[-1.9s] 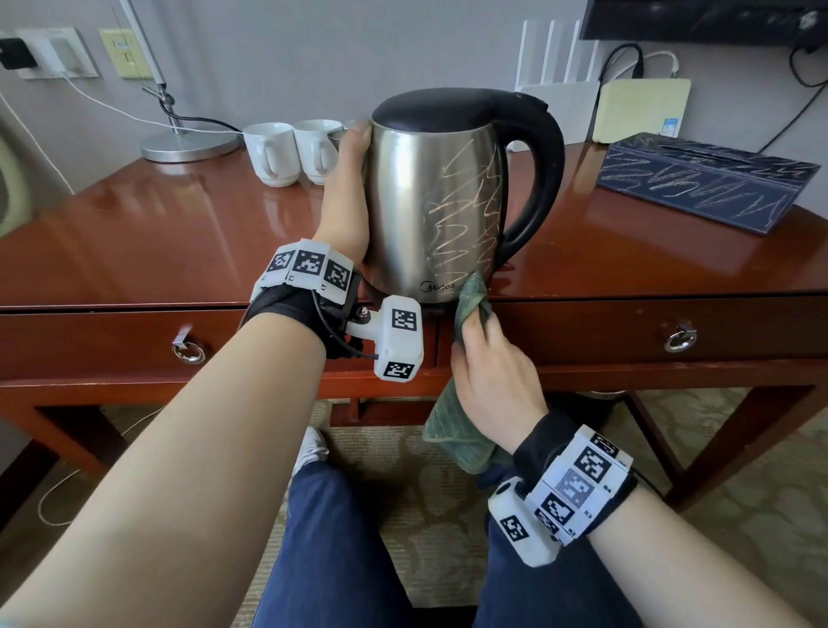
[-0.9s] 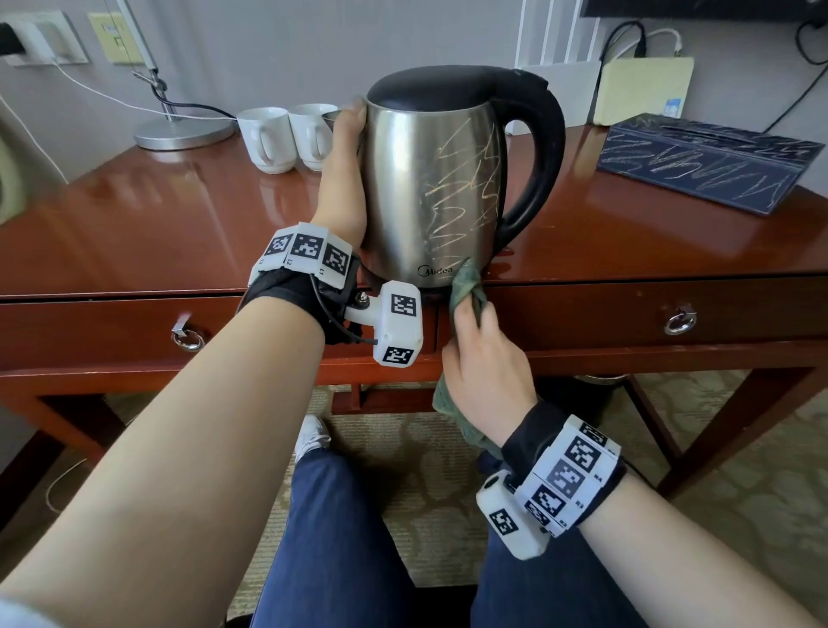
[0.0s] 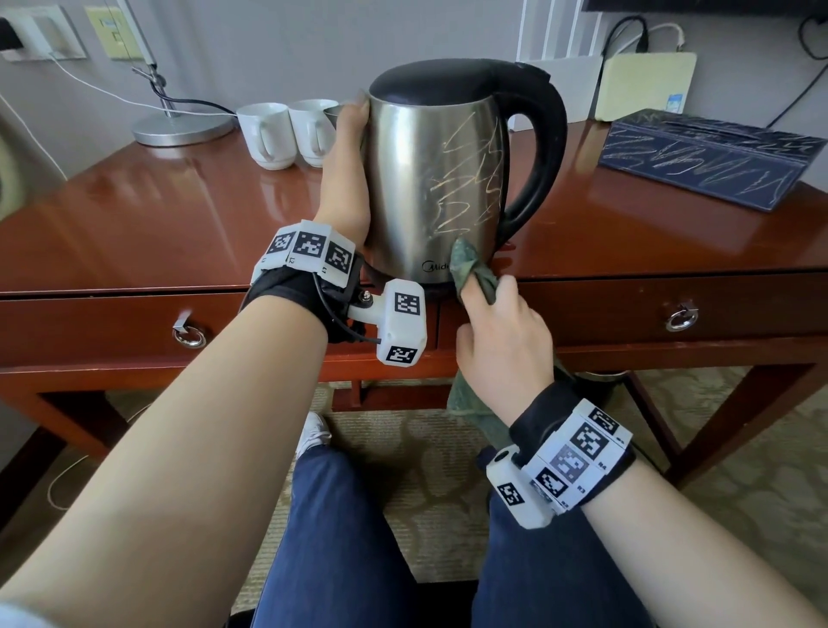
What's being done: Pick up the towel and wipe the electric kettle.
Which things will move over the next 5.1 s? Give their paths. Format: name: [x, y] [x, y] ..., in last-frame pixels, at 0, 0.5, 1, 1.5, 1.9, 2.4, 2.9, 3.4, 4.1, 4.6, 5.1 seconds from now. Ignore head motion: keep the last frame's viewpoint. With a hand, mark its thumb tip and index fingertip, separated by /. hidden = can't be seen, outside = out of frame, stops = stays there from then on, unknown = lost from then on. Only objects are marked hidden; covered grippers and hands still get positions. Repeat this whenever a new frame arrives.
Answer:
green towel: [468, 391] [464, 377] [463, 377] [463, 372] [460, 378] [458, 387] [449, 390] [464, 380] [457, 370] [452, 364] [457, 325]
left hand: [362, 103]/[409, 126] [373, 93]/[408, 128] [362, 100]/[418, 123] [361, 96]/[412, 120] [365, 85]/[406, 114] [366, 91]/[408, 120] [364, 93]/[409, 121] [361, 90]/[409, 116] [361, 100]/[409, 122] stops
right hand: [473, 331]/[467, 284] [471, 304]/[458, 258] [468, 284]/[447, 243] [470, 284]/[449, 240] [468, 331]/[456, 283] [467, 320]/[456, 275] [456, 323]/[430, 270] [471, 312]/[445, 256] [462, 285]/[434, 224] [460, 290]/[441, 217] [482, 228]/[475, 121]

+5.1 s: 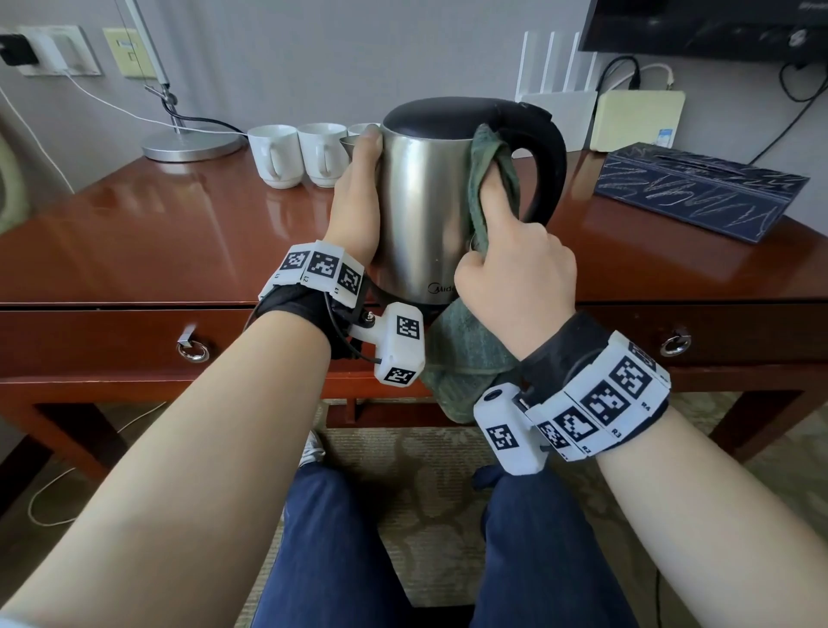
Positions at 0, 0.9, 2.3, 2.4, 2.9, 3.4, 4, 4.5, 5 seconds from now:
green towel: [461, 347] [454, 364] [465, 383] [464, 380] [477, 376] [469, 370] [485, 372] [466, 356] [464, 361]
left hand: [372, 130]/[417, 147] [374, 129]/[420, 148] [377, 128]/[416, 149] [377, 130]/[415, 151] [380, 119]/[399, 157] [351, 124]/[351, 143] [409, 200]/[361, 175] stops
right hand: [486, 255]/[482, 155] [477, 281]/[486, 188] [481, 289]/[470, 262] [482, 281]/[478, 255] [481, 282]/[475, 258] [463, 264]/[471, 230] [493, 269]/[493, 265] [483, 247]/[485, 246] [481, 242]/[476, 241]

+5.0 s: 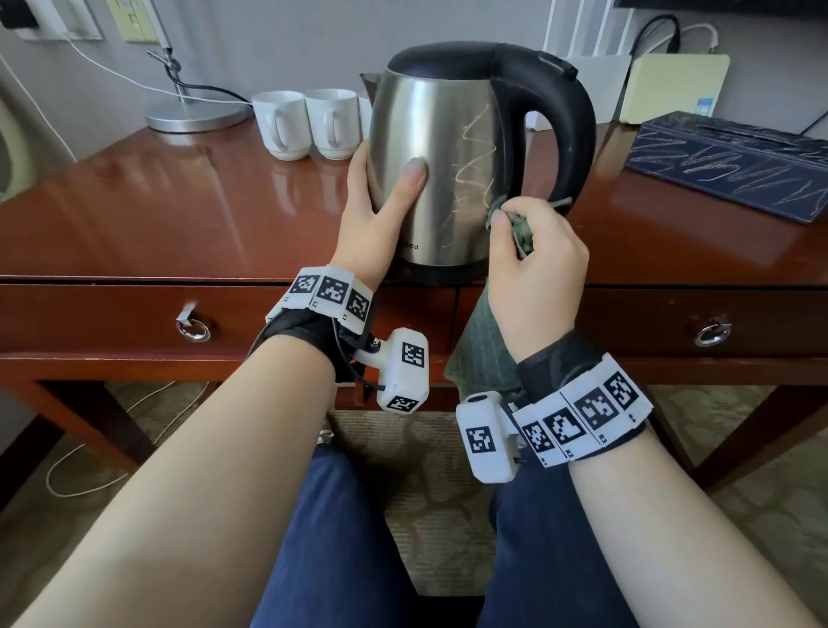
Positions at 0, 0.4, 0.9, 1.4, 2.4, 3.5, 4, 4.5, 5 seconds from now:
green towel: [481, 347] [482, 371] [456, 364] [453, 370] [461, 359] [468, 331] [465, 329] [458, 340] [453, 344]
right hand: [505, 214]/[498, 214] [499, 252]/[489, 253] [464, 245]/[461, 242] [448, 262]/[445, 257] [476, 237]/[472, 236] [503, 201]/[501, 196] [487, 184]/[482, 187] [467, 208]/[462, 204] [445, 207]/[443, 204]

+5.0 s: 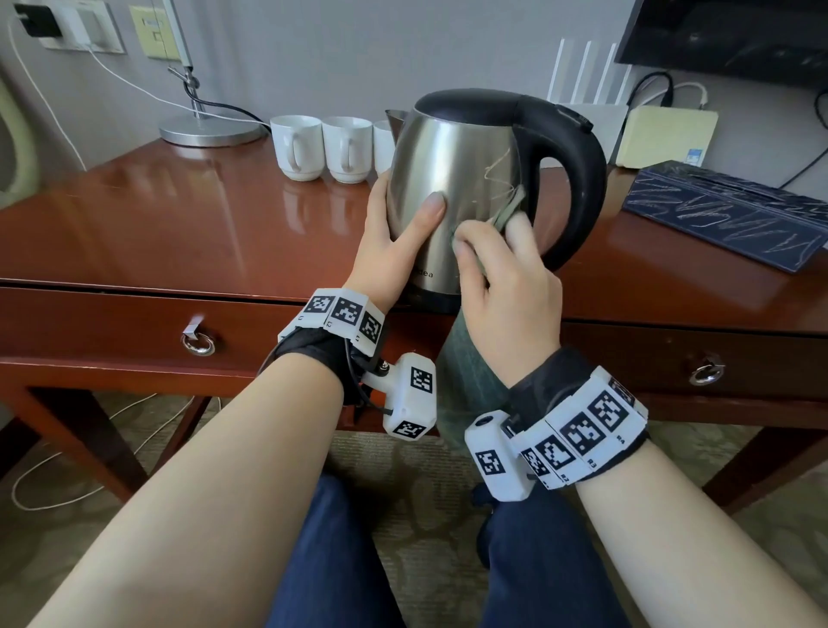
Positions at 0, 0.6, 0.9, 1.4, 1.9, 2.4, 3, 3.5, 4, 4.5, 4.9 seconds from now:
stainless steel electric kettle: [463, 201] [463, 200] [462, 202] [461, 195] [472, 190] [473, 187] [481, 196] [474, 196] [476, 193] [477, 196] [473, 201]
green towel: [463, 373] [475, 371] [489, 351] [463, 348] [468, 346] [473, 350] [504, 320] [497, 289] [501, 287] [495, 353] [556, 338]
left hand: [441, 200]/[403, 169] [437, 202]/[406, 169] [441, 200]/[400, 165] [423, 138]/[402, 149] [452, 86]/[418, 121] [474, 74]/[434, 122] [476, 94]/[422, 125] [478, 91]/[419, 127] [480, 85]/[416, 125] [479, 88]/[420, 124] [465, 101]/[415, 139]
right hand: [464, 241]/[460, 238] [481, 244]/[478, 238] [510, 225]/[509, 224] [465, 229]/[466, 215] [468, 225]/[470, 216] [461, 217]/[457, 211] [516, 190]/[515, 187] [510, 146]/[505, 147] [519, 137]/[514, 141] [513, 240]/[506, 240] [633, 208]/[633, 199]

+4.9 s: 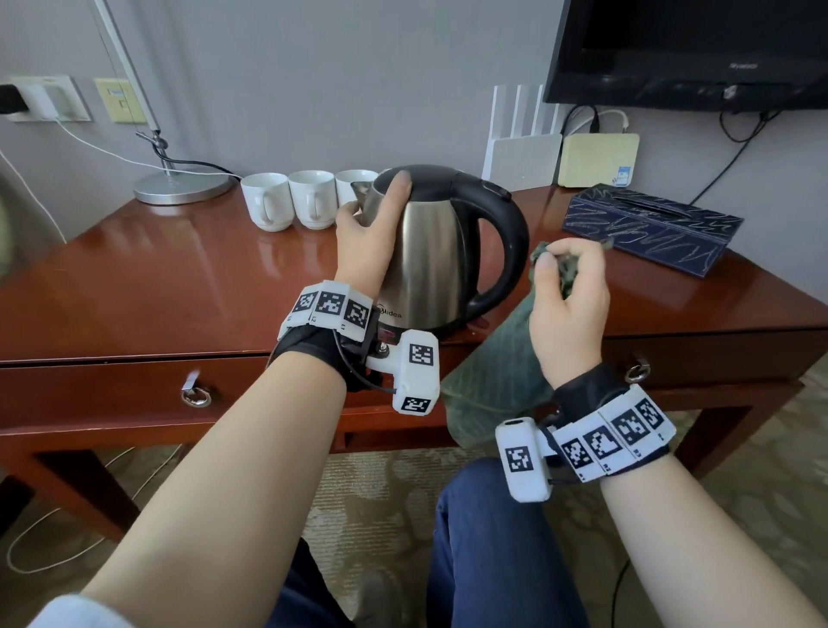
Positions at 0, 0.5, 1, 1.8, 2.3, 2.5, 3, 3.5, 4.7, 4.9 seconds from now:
stainless steel electric kettle: [424, 253] [425, 253] [470, 243] [531, 200] [520, 181] [519, 177] stops
green towel: [498, 365] [525, 361] [549, 363] [587, 269] [584, 305] [581, 300] [579, 306] [592, 240] [584, 204] [618, 207]
left hand: [406, 180]/[371, 204] [437, 243]/[369, 219] [480, 227]/[423, 204] [524, 183]/[514, 205] [499, 168]/[504, 177] [494, 164]/[501, 172] [501, 147]/[503, 170] [615, 137]/[604, 147] [583, 50]/[551, 76] [608, 21]/[633, 74]
right hand: [544, 258]/[543, 252] [505, 252]/[505, 241] [525, 259]/[542, 255] [543, 205]/[576, 217] [533, 181]/[551, 193] [532, 176]/[550, 185] [531, 171]/[547, 190] [645, 55]/[590, 107] [645, 77]/[627, 87] [657, 70]/[626, 72]

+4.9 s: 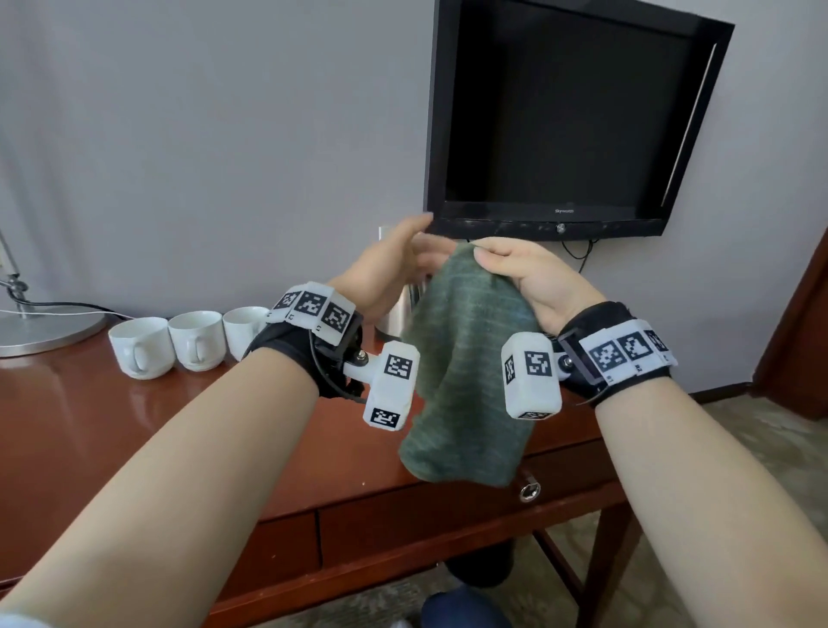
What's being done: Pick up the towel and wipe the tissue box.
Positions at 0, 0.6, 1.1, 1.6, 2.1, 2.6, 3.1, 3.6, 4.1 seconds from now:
green towel: [466, 363] [469, 371] [531, 356] [582, 423] [586, 429] [585, 429] [603, 458] [531, 509] [423, 551]
dark blue tissue box: [520, 330] [520, 330] [520, 330] [520, 330] [524, 336] [525, 346] [509, 386] [431, 450] [303, 478]
left hand: [431, 222]/[459, 256] [450, 286]/[457, 279] [510, 330]/[505, 328] [547, 344]/[540, 343] [587, 338]/[557, 344] [584, 354]/[554, 350] [558, 397]/[523, 394] [482, 474]/[444, 461] [340, 506]/[328, 453]
right hand: [472, 258]/[450, 259] [501, 291]/[479, 284] [566, 286]/[562, 260] [618, 356]/[629, 344] [607, 370]/[615, 359] [613, 371]/[620, 362] [615, 406]/[617, 390] [553, 439]/[549, 415] [428, 466]/[434, 430]

